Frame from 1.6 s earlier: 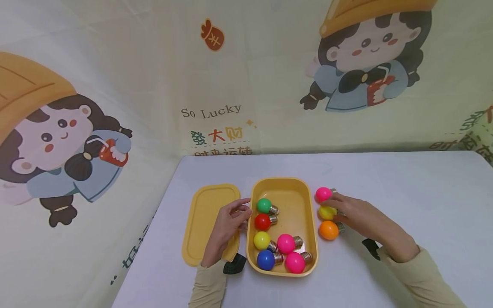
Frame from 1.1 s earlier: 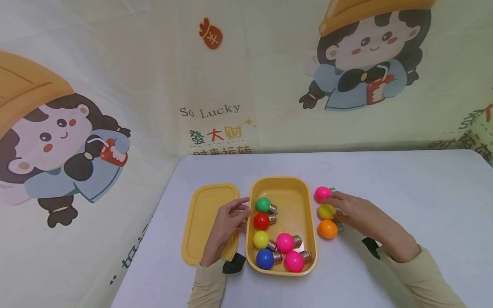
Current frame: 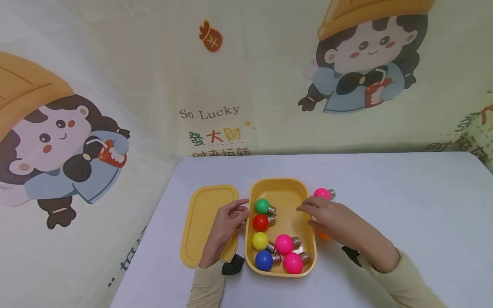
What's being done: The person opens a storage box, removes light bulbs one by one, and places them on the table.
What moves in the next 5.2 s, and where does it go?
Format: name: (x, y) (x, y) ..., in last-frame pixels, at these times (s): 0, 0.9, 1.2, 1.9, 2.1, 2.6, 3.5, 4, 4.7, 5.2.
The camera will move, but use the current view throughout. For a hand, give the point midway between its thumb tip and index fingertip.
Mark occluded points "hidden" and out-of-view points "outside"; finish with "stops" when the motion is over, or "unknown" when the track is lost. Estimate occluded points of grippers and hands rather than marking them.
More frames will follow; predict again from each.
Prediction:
pink light bulb: (287, 244) (287, 244) (285, 244) (285, 244) (285, 243) (291, 235) (310, 228) (324, 234) (332, 244) (331, 249)
right hand: (306, 222) (285, 244) (282, 251) (282, 251) (284, 250) (290, 245) (309, 238) (323, 243) (330, 254) (331, 258)

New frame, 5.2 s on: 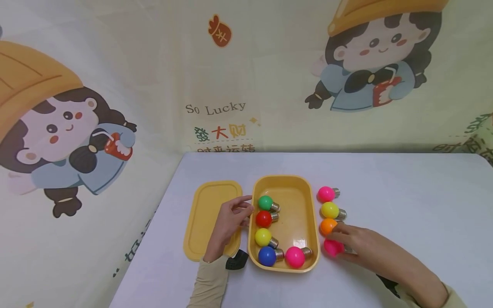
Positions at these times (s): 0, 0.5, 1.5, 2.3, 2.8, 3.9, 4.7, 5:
pink light bulb: (297, 256) (297, 256) (297, 256) (297, 256) (297, 256) (295, 255) (295, 249) (298, 244)
right hand: (335, 257) (335, 258) (336, 257) (321, 252) (304, 253) (291, 263) (297, 259) (300, 253)

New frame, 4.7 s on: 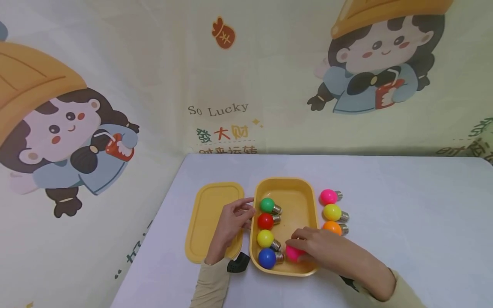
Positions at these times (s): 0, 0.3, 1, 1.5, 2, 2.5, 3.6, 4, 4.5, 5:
pink light bulb: (297, 251) (299, 246) (309, 232) (324, 224) (335, 215) (345, 207) (351, 203) stops
right hand: (298, 261) (302, 254) (309, 243) (324, 235) (336, 224) (344, 215) (349, 211) (348, 211) (341, 204) (321, 198)

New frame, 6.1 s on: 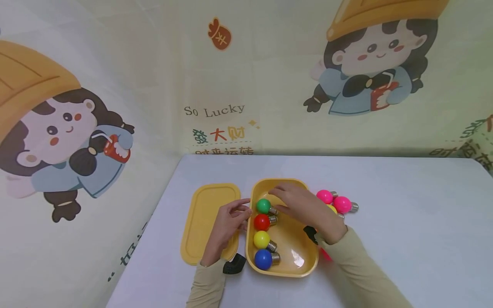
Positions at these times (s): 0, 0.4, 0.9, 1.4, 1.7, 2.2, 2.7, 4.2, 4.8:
green light bulb: (266, 207) (265, 205) (264, 206) (263, 206) (264, 207) (267, 207) (273, 207) (312, 209) (329, 209)
right hand: (272, 204) (263, 207) (260, 211) (261, 211) (262, 211) (265, 211) (271, 213) (312, 216) (329, 217)

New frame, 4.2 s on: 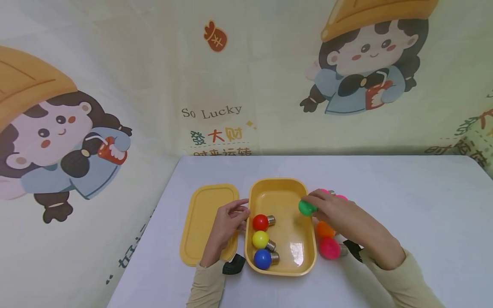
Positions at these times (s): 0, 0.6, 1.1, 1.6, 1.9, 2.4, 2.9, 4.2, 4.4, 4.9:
green light bulb: (309, 207) (327, 207) (336, 213) (342, 217) (345, 218) (347, 221) stops
right hand: (310, 214) (326, 215) (336, 220) (342, 224) (346, 224) (347, 228) (341, 222) (292, 219) (285, 221) (272, 224)

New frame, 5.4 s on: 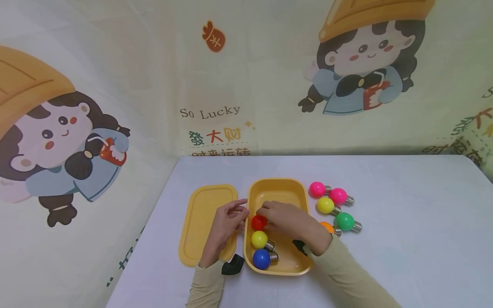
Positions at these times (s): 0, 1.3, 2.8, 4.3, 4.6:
red light bulb: (260, 222) (263, 219) (311, 218) (349, 237) (350, 239)
right hand: (261, 226) (264, 224) (312, 227) (348, 248) (350, 251)

